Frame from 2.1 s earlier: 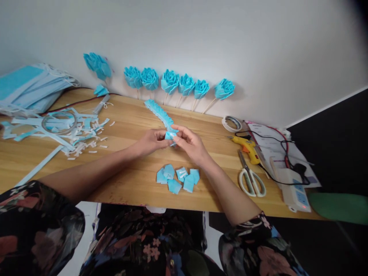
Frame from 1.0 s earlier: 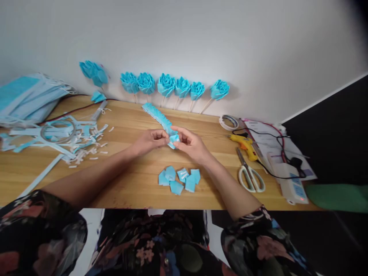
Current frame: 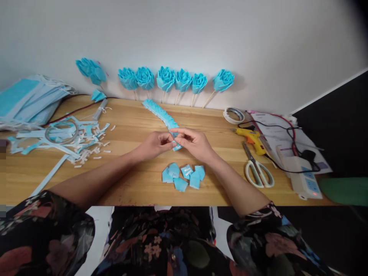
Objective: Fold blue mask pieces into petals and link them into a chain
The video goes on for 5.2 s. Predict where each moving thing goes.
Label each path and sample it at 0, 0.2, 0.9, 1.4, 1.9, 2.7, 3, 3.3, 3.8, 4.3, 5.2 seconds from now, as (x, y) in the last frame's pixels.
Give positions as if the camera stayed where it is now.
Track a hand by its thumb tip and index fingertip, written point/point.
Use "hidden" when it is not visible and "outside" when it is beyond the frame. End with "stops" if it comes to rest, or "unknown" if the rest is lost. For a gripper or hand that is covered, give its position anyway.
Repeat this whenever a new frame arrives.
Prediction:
folded blue mask petal: (174, 136) (179, 141) (172, 136) (175, 139) (178, 138) (173, 135) (174, 133) (173, 133) (173, 133) (178, 138) (175, 129)
left hand: (179, 145)/(171, 148) (178, 142)/(170, 145) (178, 141)/(169, 142) (178, 144)/(169, 149) (176, 139)/(168, 145) (173, 137)/(166, 142) (172, 133)/(165, 138) (172, 132)/(165, 137) (176, 139)/(167, 142) (177, 144)/(167, 147) (168, 127)/(164, 129)
right hand: (175, 138)/(169, 131) (181, 130)/(174, 124) (176, 136)/(180, 144) (175, 136)/(179, 140) (183, 129)/(181, 136) (179, 131)/(179, 143) (177, 136)/(181, 141) (177, 136)/(180, 142) (175, 136)/(179, 143) (173, 139)/(176, 141) (179, 132)/(181, 138)

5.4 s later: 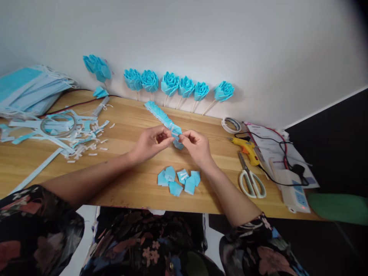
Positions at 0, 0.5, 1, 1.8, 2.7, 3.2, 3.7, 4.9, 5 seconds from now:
left hand: (173, 137)/(168, 139) (172, 140)/(171, 141) (170, 140)/(171, 143) (119, 118)/(115, 124) (171, 135)/(168, 140) (174, 134)/(169, 139) (171, 130)/(166, 134) (170, 138)/(171, 140) (169, 139)/(170, 141)

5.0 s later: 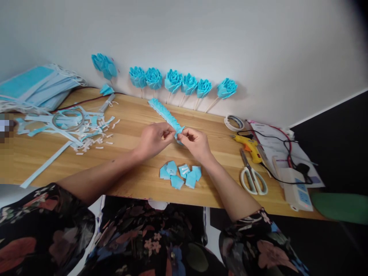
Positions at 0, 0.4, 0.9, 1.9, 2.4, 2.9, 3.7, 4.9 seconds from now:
folded blue mask petal: (179, 132) (180, 126) (177, 128) (181, 137) (199, 139) (186, 152) (181, 146) (181, 146)
left hand: (172, 133)/(173, 136) (152, 117)/(152, 120) (108, 106)/(110, 106) (176, 140)/(172, 142) (174, 137)/(180, 140) (169, 140)/(175, 143) stops
right hand: (178, 135)/(180, 140) (181, 131)/(182, 136) (178, 133)/(180, 138) (187, 131)/(184, 132) (204, 136)/(202, 137) (191, 149)/(191, 151) (189, 146)/(187, 147) (189, 143)/(179, 147)

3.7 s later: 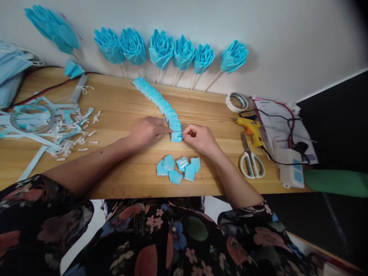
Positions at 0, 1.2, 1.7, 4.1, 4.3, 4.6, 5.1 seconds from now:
folded blue mask petal: (182, 163) (182, 163) (182, 163) (182, 163) (180, 162) (185, 152) (179, 126)
right hand: (186, 136)/(184, 138) (186, 133)/(175, 138) (194, 132)/(180, 133) (182, 157)/(180, 156) (180, 162)/(183, 162) (186, 153)/(189, 152) (181, 127)/(180, 114)

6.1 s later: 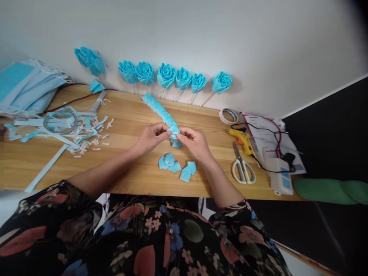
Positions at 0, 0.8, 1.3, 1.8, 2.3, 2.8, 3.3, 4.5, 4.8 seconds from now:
right hand: (176, 136)/(174, 132) (178, 134)/(176, 139) (175, 138)/(179, 144) (177, 135)/(178, 139) (178, 133)/(178, 137) (176, 136)/(175, 139) (176, 137)/(174, 141) (174, 138)/(178, 143) (175, 137)/(178, 142)

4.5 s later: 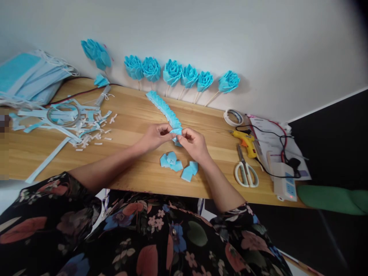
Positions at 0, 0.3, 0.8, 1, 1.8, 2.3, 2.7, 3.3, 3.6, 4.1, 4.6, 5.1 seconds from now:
left hand: (178, 135)/(171, 138) (177, 133)/(171, 137) (176, 131)/(171, 135) (173, 125)/(168, 128) (174, 133)/(174, 134) (175, 134)/(173, 135) (174, 133)/(172, 137) (177, 132)/(171, 133) (176, 133)/(173, 134) (175, 131)/(172, 135) (152, 109)/(151, 114) (84, 112)/(77, 117)
right hand: (177, 136)/(181, 141) (178, 136)/(181, 140) (178, 135)/(178, 139) (179, 133)/(180, 137) (178, 136)/(177, 140) (178, 136)/(177, 140) (178, 136)/(176, 140) (180, 134)/(179, 138) (179, 136)/(179, 140) (179, 136)/(178, 140) (183, 130)/(183, 134) (180, 132)/(180, 135)

